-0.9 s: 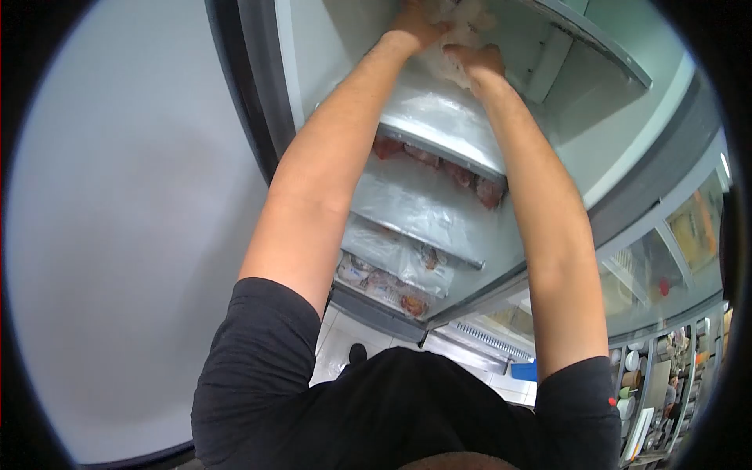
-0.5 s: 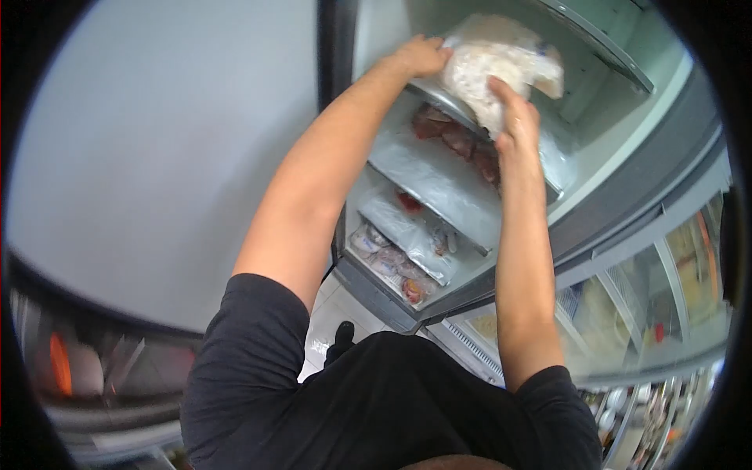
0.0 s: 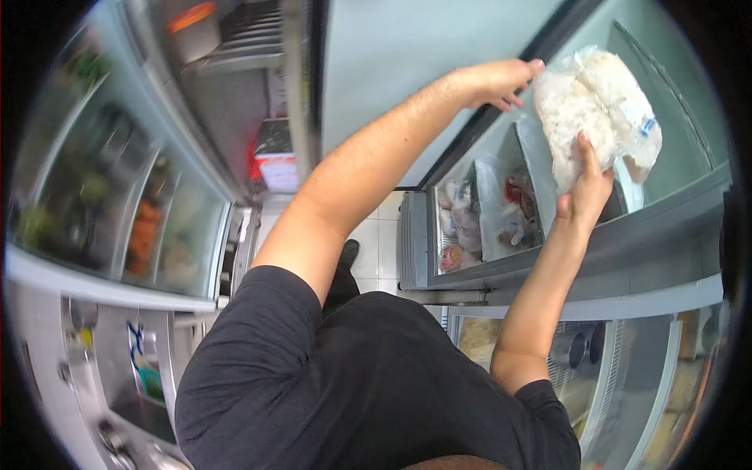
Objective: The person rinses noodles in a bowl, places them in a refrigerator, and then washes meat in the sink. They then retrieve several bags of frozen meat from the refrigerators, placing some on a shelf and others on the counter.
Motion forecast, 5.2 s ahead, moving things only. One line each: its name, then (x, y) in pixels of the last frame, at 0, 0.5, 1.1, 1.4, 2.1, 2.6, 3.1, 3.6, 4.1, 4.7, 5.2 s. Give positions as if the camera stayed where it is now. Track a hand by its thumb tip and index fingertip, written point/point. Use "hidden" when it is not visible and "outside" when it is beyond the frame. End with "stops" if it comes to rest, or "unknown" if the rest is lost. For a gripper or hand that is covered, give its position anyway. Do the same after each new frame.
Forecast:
clear bags of pale frozen meat: (593, 115) (517, 187) (237, 364) (163, 433) (140, 461) stops
small clear bag of grayish food: hidden hidden (152, 455) (152, 455) (152, 455) (150, 454) (116, 468) hidden hidden hidden hidden
left hand: (547, 68)/(530, 71) (450, 94)/(462, 115) (194, 412)/(216, 385) outside/(151, 452) outside outside outside (161, 469)/outside (139, 437)/(123, 443) (227, 304)/(202, 272) (316, 233)/(306, 199)
right hand: (582, 135)/(596, 134) (485, 248)/(532, 216) (267, 390)/(259, 361) (184, 452)/(158, 437) (139, 465)/(130, 469) (149, 455)/(144, 449) (112, 469)/(109, 462) (125, 453)/(121, 451) (342, 369)/(349, 367) (450, 262)/(466, 257) (611, 142)/(602, 101)

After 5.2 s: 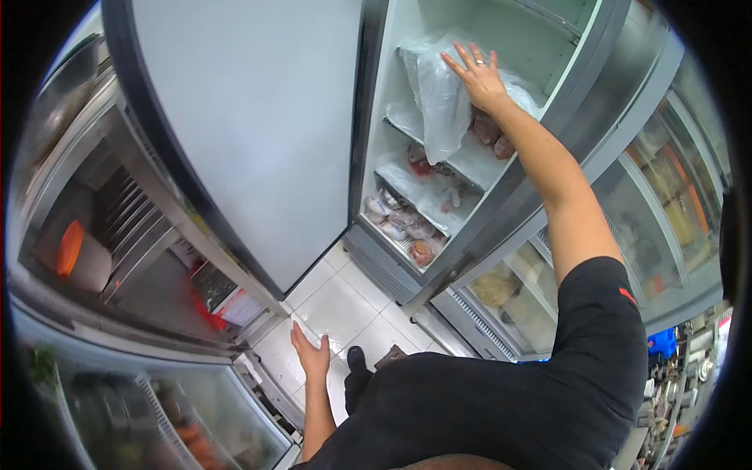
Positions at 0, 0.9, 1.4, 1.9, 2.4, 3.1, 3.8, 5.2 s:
translucent white plastic sheet: (444, 89) (457, 34) (443, 60) (432, 84) (370, 187) outside outside hidden
left hand: (325, 336)/(295, 320) (486, 67)/(470, 44) (411, 55)/(408, 51) (412, 82)/(424, 84) (373, 209)/(344, 191) outside outside (349, 263)/(340, 258)
right hand: (475, 80)/(446, 55) (459, 32)/(462, 37) (466, 81)/(485, 62) (445, 100)/(438, 96) (404, 216)/(389, 212) (428, 308)/(422, 308) (413, 265)/(412, 265) (459, 99)/(457, 103)

